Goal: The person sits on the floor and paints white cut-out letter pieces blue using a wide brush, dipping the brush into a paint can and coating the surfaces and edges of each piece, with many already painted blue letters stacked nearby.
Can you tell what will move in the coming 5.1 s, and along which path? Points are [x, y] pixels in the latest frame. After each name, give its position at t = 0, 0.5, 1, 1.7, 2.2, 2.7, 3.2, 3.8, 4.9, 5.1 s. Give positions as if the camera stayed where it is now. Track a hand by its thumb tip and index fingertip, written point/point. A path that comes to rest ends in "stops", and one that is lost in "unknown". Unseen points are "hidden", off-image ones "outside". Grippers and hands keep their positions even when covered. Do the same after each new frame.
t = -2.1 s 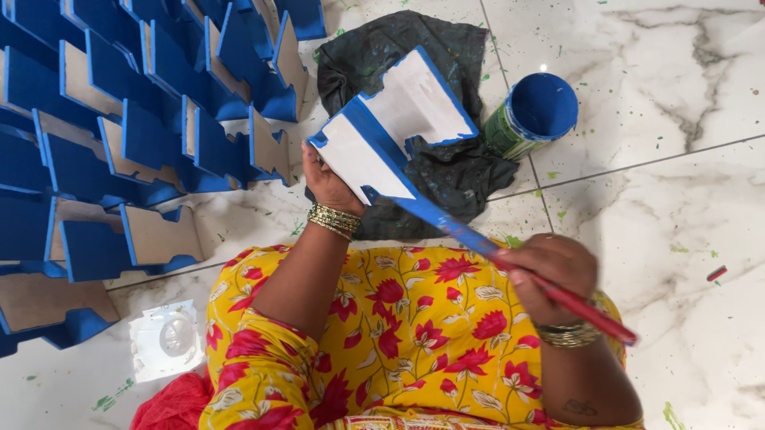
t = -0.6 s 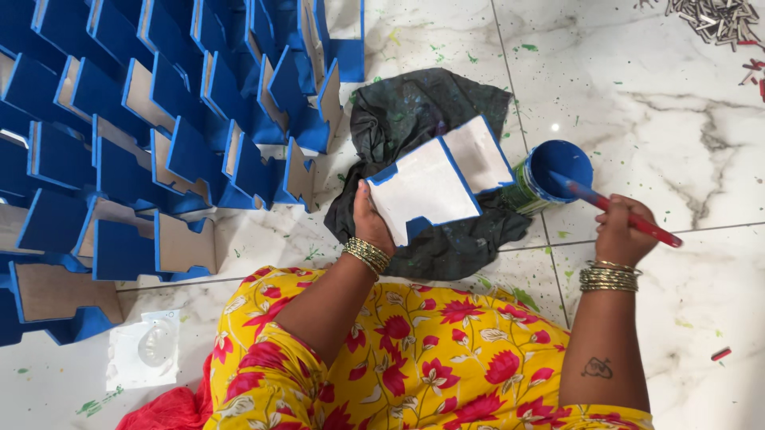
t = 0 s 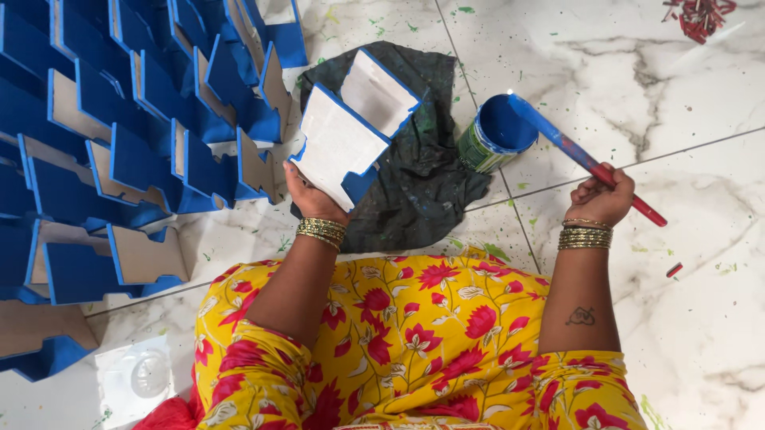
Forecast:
white and blue notched wooden piece: [354, 127] [351, 121] [353, 126] [365, 179] [370, 183] [377, 186] [358, 182] [334, 163] [357, 164] [356, 156]
red-handled paintbrush: [583, 159] [578, 168] [579, 178] [438, 255] [447, 259] [438, 259] [455, 271] [448, 258] [448, 257] [483, 268]
left hand: [283, 166]/[315, 146] [280, 162]/[310, 143] [284, 158]/[323, 135] [305, 159]/[343, 149] [307, 161]/[343, 155] [306, 159]/[332, 155] [290, 161]/[330, 150] [273, 164]/[309, 140] [278, 160]/[330, 141] [276, 160]/[329, 140]
right hand: [626, 168]/[605, 164] [618, 168]/[598, 167] [641, 196]/[620, 195] [460, 282]/[456, 264] [472, 286]/[459, 273] [459, 287]/[445, 272] [475, 297]/[463, 268] [470, 284]/[458, 258] [463, 277]/[456, 255] [496, 282]/[489, 263]

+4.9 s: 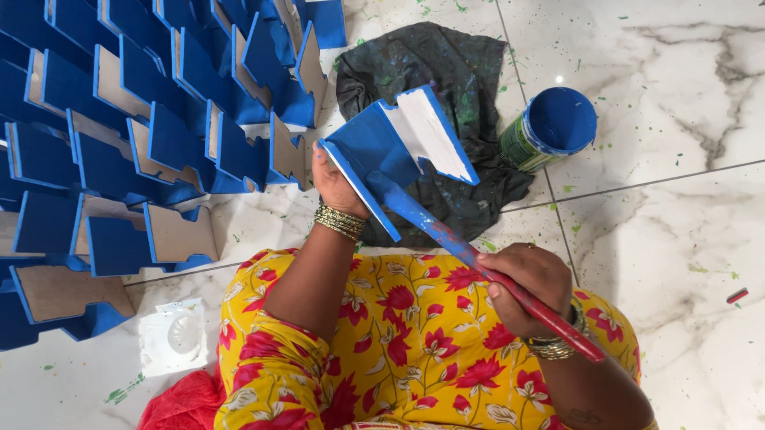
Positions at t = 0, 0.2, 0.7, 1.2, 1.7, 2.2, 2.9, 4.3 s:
white and blue notched wooden piece: [390, 153] [389, 144] [405, 169] [407, 170] [405, 169] [389, 148] [397, 132] [421, 135]
red-handled paintbrush: [478, 260] [516, 277] [453, 228] [462, 229] [486, 251] [508, 280] [513, 269] [589, 158]
left hand: [311, 144]/[364, 127] [309, 144]/[363, 126] [329, 148]/[382, 136] [331, 149]/[376, 137] [329, 148]/[381, 139] [310, 145]/[365, 128] [319, 145]/[362, 127] [357, 146]/[388, 142]
right hand: [493, 283]/[487, 260] [529, 293]/[523, 272] [476, 266]/[476, 241] [480, 263]/[479, 237] [509, 276]/[505, 254] [522, 292]/[515, 274] [531, 276]/[526, 264] [595, 158]/[598, 153]

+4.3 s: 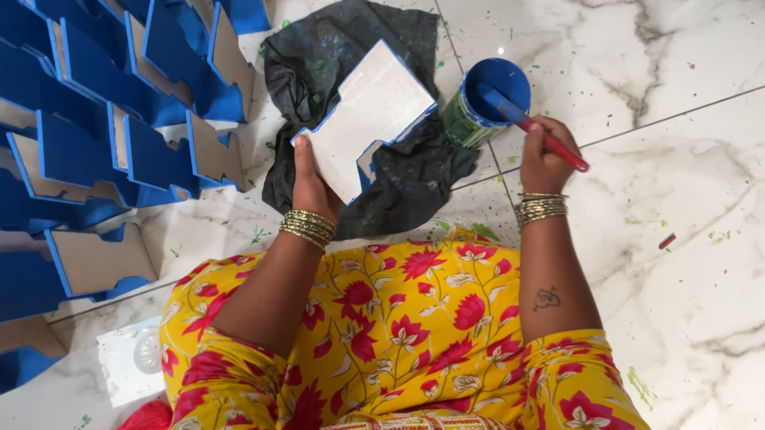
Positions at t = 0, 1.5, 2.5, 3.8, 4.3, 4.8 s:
white and blue notched wooden piece: [365, 119] [344, 129] [341, 110] [361, 100] [360, 96] [348, 90]
red-handled paintbrush: [531, 127] [550, 119] [580, 138] [404, 231] [391, 242] [388, 265]
left hand: [297, 137]/[332, 130] [281, 145]/[307, 139] [276, 137]/[308, 130] [281, 116]/[318, 102] [277, 114]/[316, 99] [259, 111]/[299, 93]
right hand: [536, 126]/[538, 121] [569, 108]/[558, 111] [623, 137]/[599, 141] [401, 229]/[400, 225] [382, 233]/[379, 231] [391, 279]/[392, 271]

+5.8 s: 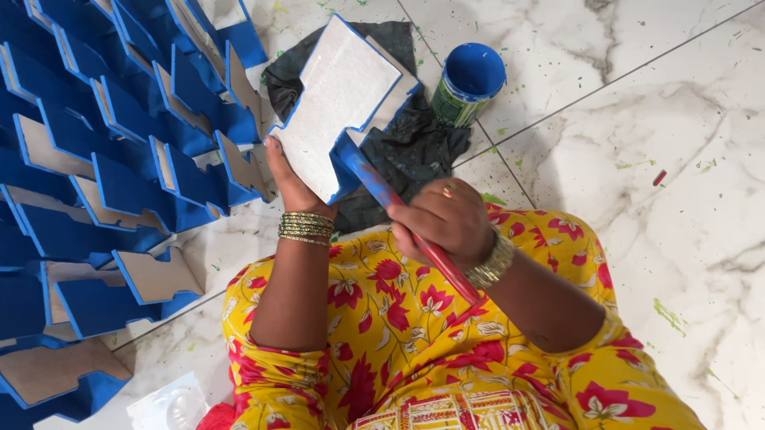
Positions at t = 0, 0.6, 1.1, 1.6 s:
red-handled paintbrush: [404, 217] [423, 228] [437, 237] [437, 239]
right hand: [396, 219]/[394, 211] [428, 238]/[424, 231] [452, 251]/[447, 247] [449, 255]/[444, 248]

